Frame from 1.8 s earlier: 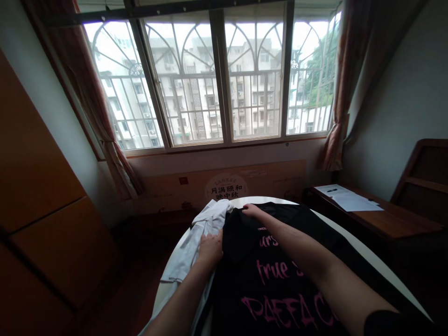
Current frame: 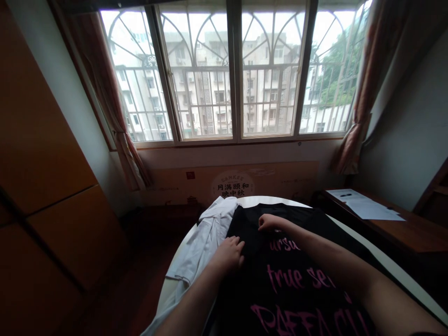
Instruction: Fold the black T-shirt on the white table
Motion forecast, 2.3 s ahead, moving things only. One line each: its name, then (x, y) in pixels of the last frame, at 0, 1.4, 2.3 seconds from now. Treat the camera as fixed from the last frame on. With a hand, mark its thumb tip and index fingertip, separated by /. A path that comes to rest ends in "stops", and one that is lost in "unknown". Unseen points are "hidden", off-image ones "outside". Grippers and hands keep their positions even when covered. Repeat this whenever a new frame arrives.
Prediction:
black T-shirt with pink lettering: (290, 278) (289, 277) (317, 300)
left hand: (243, 258)/(245, 244) (232, 248)/(234, 250) (268, 264)/(258, 244)
right hand: (261, 232)/(261, 230) (233, 211)/(233, 205) outside

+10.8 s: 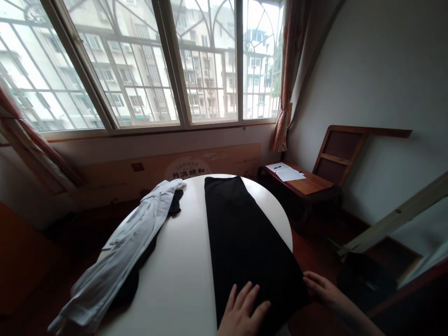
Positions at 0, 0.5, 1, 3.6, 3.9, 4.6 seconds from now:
black T-shirt with pink lettering: (246, 245) (249, 255) (246, 253) hidden (230, 257) (228, 229)
right hand: (301, 278)/(295, 280) (305, 280)/(292, 283) (305, 286)/(290, 287) unknown

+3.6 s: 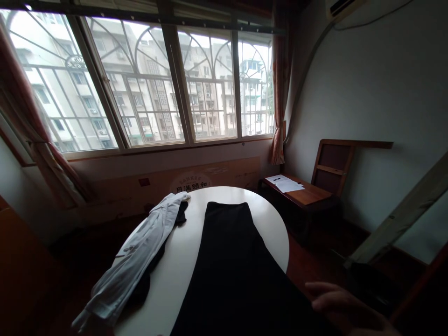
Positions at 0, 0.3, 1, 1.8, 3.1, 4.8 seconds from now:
black T-shirt with pink lettering: hidden (231, 245) (231, 235) (232, 237) (230, 232) (232, 238)

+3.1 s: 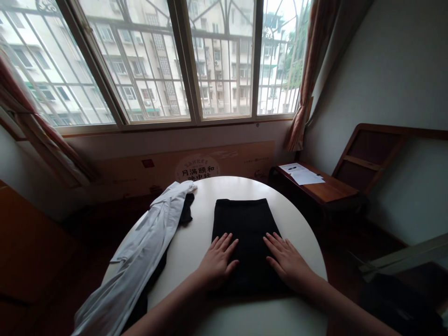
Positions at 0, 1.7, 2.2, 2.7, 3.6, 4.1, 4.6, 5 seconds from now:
black T-shirt with pink lettering: (246, 243) (246, 245) (246, 243) (249, 253) (352, 246) (296, 229) (274, 209) (277, 207)
left hand: (239, 262)/(239, 240) (226, 203)/(225, 200) (225, 199)/(225, 194) (230, 214)/(232, 211) (322, 208)/(306, 201) (255, 199)/(254, 197) unknown
right hand: (266, 256)/(262, 238) (259, 206)/(257, 204) (265, 203)/(264, 202) (272, 214)/(274, 209) (385, 186)/(376, 179) (292, 195)/(286, 190) (271, 183)/(270, 179) (271, 181)/(271, 173)

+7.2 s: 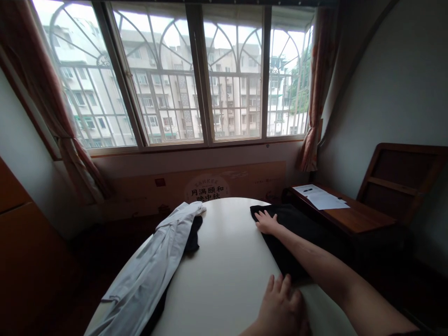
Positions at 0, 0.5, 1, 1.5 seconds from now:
left hand: (313, 330)/(301, 294) (311, 327)/(300, 294) (304, 313)/(294, 283) outside/(303, 305)
right hand: (257, 223)/(254, 214) (274, 222)/(274, 212) unknown

